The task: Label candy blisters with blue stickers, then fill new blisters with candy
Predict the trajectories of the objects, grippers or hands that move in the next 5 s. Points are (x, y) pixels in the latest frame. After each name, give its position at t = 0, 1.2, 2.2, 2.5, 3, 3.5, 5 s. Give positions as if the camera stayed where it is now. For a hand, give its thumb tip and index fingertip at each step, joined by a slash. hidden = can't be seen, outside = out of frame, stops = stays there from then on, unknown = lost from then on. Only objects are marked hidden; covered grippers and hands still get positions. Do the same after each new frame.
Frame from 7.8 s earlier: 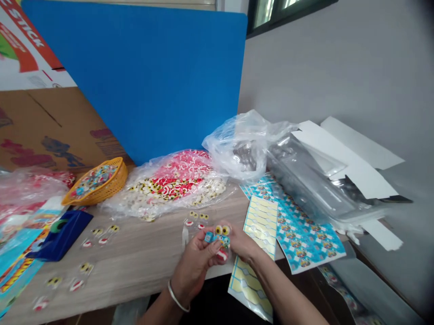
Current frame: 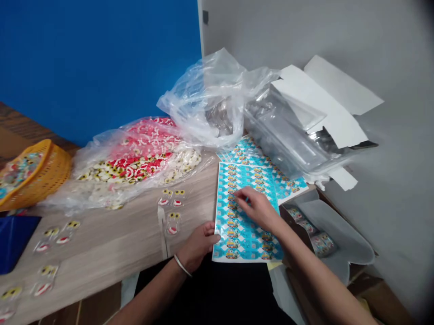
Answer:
blue sticker sheet: (247, 206) (251, 192) (250, 191) (251, 192) (253, 190) (252, 193) (263, 195)
blue label sticker: hidden hidden hidden hidden hidden (237, 217) (170, 228)
left hand: (226, 241)/(227, 230) (230, 223)/(229, 224) (219, 226)/(220, 226) (228, 226)/(229, 225) (230, 222)/(234, 222) (223, 220)/(225, 220) (165, 226)/(159, 237)
right hand: (239, 198)/(236, 198) (231, 226)/(227, 225) (233, 223)/(232, 221) (231, 228)/(226, 226) (236, 225)/(231, 224) (245, 215)/(243, 220) (178, 225)/(181, 225)

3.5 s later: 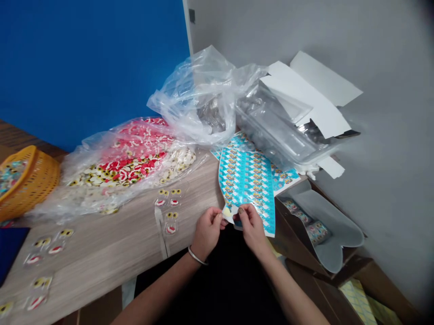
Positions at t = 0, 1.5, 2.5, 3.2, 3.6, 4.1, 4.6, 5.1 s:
clear candy face blister: (172, 222) (172, 222) (172, 244) (147, 257) (162, 247) (166, 231) (179, 220) (176, 229)
blue label sticker: (233, 210) (168, 227) (168, 244) (147, 255) (160, 243) (164, 229) (177, 222) (175, 231)
left hand: (221, 215)/(223, 214) (163, 225)/(158, 237) (155, 253)/(149, 276) (144, 257)/(149, 258) (158, 245)/(162, 246) (165, 232)/(168, 229) (165, 222)/(168, 222) (172, 228)/(173, 226)
right hand: (241, 208)/(239, 213) (176, 223)/(179, 223) (180, 238)/(174, 229) (160, 249)/(166, 243) (166, 241)/(173, 244) (165, 234)/(173, 234) (175, 220)/(181, 225) (175, 228)/(177, 227)

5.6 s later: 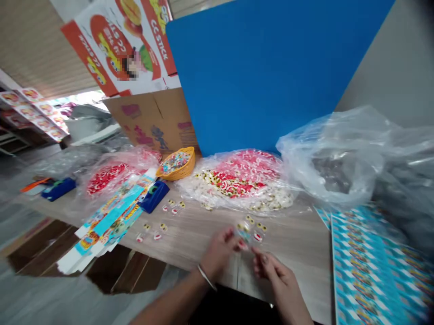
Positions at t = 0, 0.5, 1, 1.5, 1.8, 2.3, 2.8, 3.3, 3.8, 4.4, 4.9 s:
clear candy face blister: (243, 237) (185, 157) hidden hidden hidden hidden hidden hidden hidden hidden hidden
clear candy face blister: (259, 232) (259, 232) (259, 234) (258, 237) (258, 236) (267, 251) (269, 256) (271, 258) (272, 250) (272, 257) (272, 261)
clear candy face blister: (248, 222) (248, 222) (259, 225) (243, 220) stops
blue label sticker: (243, 235) (186, 159) hidden hidden hidden hidden hidden hidden hidden hidden hidden
left hand: (239, 228)/(240, 233) (189, 156)/(190, 157) (267, 237)/(269, 230) (240, 236)/(246, 230) (252, 241)/(257, 232) (257, 248)/(262, 237) (264, 263)/(265, 239) (273, 271)/(271, 244) (265, 261)/(272, 246) (272, 271)/(274, 252) (250, 229)/(249, 217)
right hand: (263, 258)/(254, 253) (290, 252)/(284, 254) (327, 268)/(317, 262) (259, 253)/(260, 232) (261, 252)/(259, 237) (273, 255)/(273, 240) (272, 265)/(269, 247) (277, 258)/(274, 245) (279, 259)/(280, 247) (275, 260)/(281, 252) (279, 267)/(281, 257)

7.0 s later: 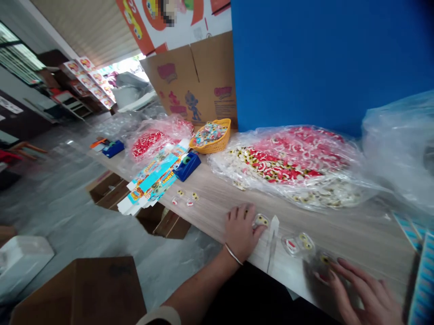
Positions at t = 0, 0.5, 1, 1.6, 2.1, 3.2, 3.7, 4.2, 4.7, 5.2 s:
blue sticker sheet: (424, 284) (424, 284) (424, 284) outside outside outside stops
clear candy face blister: hidden (325, 266) (325, 266) (325, 266) (325, 266) (325, 266) (335, 286) (344, 292) (337, 288) (319, 291)
clear candy face blister: (193, 200) (198, 197) (230, 213) stops
blue label sticker: hidden hidden hidden hidden outside (409, 302) (325, 271) (343, 307) (336, 280) (309, 284)
left hand: (261, 227)/(254, 207) (199, 199)/(196, 190) (300, 258)/(293, 243) outside outside (389, 303)/(380, 309) (313, 260)/(300, 263) (341, 299)/(326, 299) (321, 273)/(320, 264) (291, 282)/(275, 273)

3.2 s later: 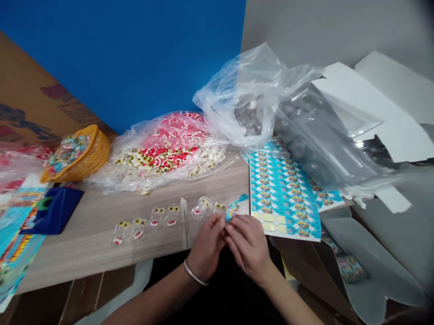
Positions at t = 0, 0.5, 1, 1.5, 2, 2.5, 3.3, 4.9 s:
clear candy face blister: (219, 210) (222, 223) (222, 224) (223, 223) (217, 234) (199, 252) (211, 212) hidden
blue label sticker: (235, 207) (205, 221) (223, 234) (223, 218) (213, 234) (198, 250) (209, 213) hidden
left hand: (225, 217)/(228, 222) (194, 221)/(192, 229) (220, 231)/(216, 237) (215, 221)/(213, 216) (201, 244)/(193, 247) (197, 247)/(200, 249) (210, 214)/(209, 213) unknown
right hand: (233, 240)/(226, 230) (222, 230)/(219, 206) (230, 231)/(233, 232) (230, 220)/(231, 216) (224, 231)/(223, 226) (208, 244)/(211, 236) (218, 213)/(218, 213) (277, 202)/(276, 204)

